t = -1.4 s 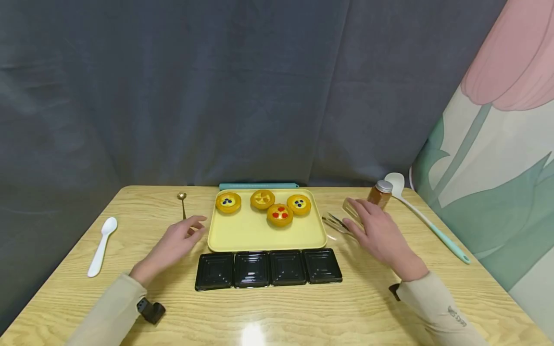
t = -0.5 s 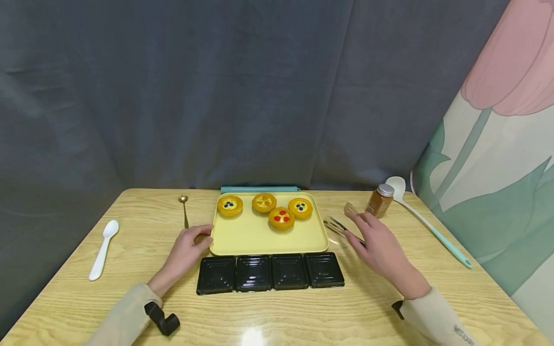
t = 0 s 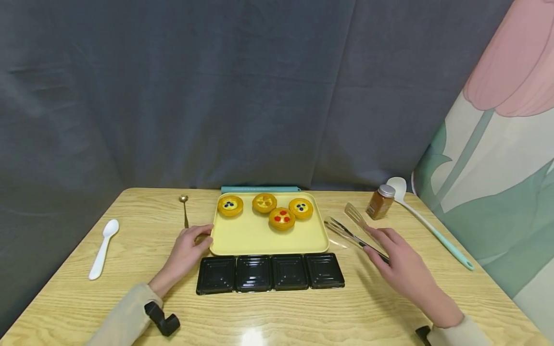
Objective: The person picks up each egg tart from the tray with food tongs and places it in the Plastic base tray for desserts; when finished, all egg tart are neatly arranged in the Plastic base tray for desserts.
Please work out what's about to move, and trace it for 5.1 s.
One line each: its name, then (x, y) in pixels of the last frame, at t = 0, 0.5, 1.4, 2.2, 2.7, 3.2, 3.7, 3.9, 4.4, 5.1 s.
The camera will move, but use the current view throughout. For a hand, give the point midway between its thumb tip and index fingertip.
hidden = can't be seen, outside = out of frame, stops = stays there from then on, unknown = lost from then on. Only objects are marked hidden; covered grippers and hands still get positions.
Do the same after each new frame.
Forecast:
metal food tongs: (362, 238) (362, 238) (362, 238) (361, 239) (358, 237) (357, 233) (348, 228) (341, 229) (330, 224) (320, 217)
right hand: (370, 239) (399, 251) (402, 249) (380, 244) (378, 243) (377, 241) (373, 239) (369, 240) (359, 234) (349, 228)

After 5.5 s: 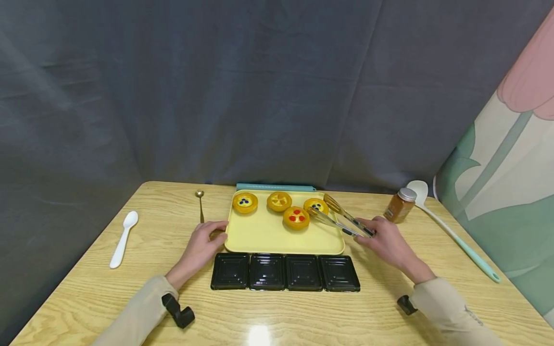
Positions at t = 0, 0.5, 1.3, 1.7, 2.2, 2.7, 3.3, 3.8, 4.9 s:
metal food tongs: (345, 218) (344, 218) (349, 222) (353, 227) (362, 244) (369, 257) (378, 275) (384, 286) (383, 284)
blueberry egg tart: (317, 209) (317, 209) (320, 210) (322, 214) (328, 226) (332, 239) (337, 253) (340, 263) (340, 267)
right hand: (362, 228) (362, 228) (368, 231) (372, 236) (382, 251) (391, 269) (402, 290) (408, 302) (406, 300)

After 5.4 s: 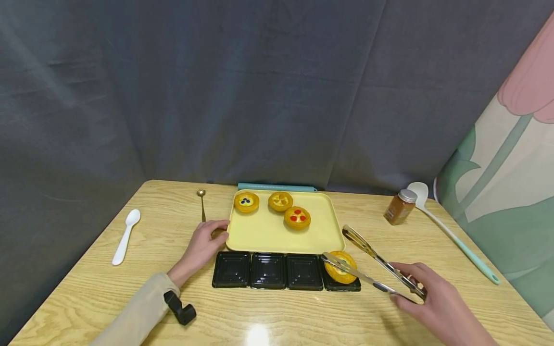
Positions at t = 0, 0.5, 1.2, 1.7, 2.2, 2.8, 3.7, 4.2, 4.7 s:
metal food tongs: (374, 266) (354, 246) (335, 231) (328, 227) (323, 224) (322, 223) (327, 226) (332, 230) (341, 243)
strawberry egg tart: (297, 218) (297, 218) (297, 218) (297, 218) (297, 218) (297, 218) (300, 220) (304, 223) (309, 232)
right hand: (395, 282) (374, 256) (356, 242) (348, 237) (343, 234) (342, 234) (347, 236) (354, 240) (363, 253)

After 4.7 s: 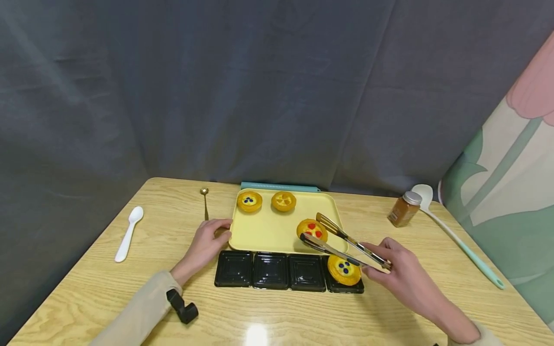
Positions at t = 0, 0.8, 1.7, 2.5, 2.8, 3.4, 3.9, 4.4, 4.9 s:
metal food tongs: (345, 245) (344, 269) (343, 276) (348, 272) (346, 265) (344, 256) (333, 237) (326, 223) (320, 215)
strawberry egg tart: (313, 233) (308, 256) (307, 266) stops
right hand: (367, 255) (368, 280) (367, 291) (370, 285) (369, 279) (365, 269) (354, 248) (348, 233) (342, 226)

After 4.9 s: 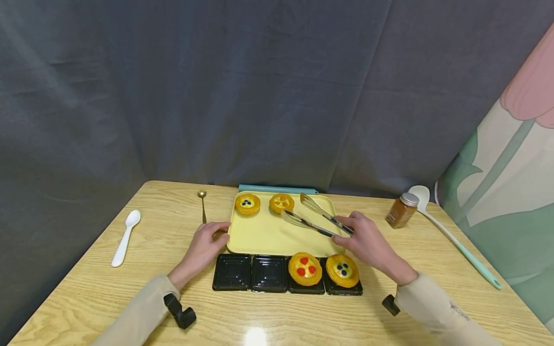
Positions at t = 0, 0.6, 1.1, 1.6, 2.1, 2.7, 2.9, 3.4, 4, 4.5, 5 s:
metal food tongs: (318, 217) (314, 217) (308, 213) (304, 212) (304, 211) (304, 212) (305, 212) (305, 214) (309, 223) (311, 236) (309, 252)
mango egg tart: (281, 204) (281, 204) (281, 204) (281, 204) (281, 204) (281, 205) (281, 205) (281, 205) (280, 212) (279, 223) (272, 238)
right hand: (340, 227) (335, 226) (329, 220) (325, 220) (324, 220) (324, 221) (324, 221) (326, 223) (329, 232) (334, 246) (332, 261)

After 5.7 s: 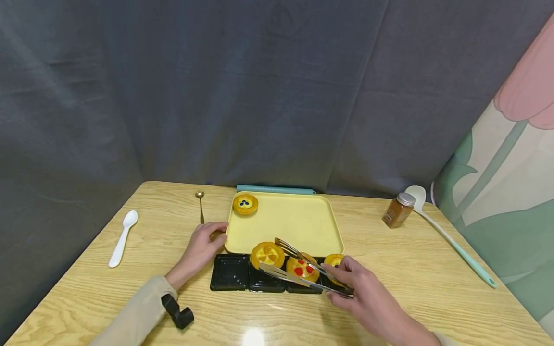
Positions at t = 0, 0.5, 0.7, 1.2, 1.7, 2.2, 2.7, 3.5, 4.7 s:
metal food tongs: (306, 270) (305, 274) (306, 275) (306, 271) (304, 260) (298, 239) (289, 222) (277, 213) (266, 209)
right hand: (330, 279) (329, 283) (329, 283) (329, 281) (328, 270) (322, 250) (311, 232) (298, 220) (285, 215)

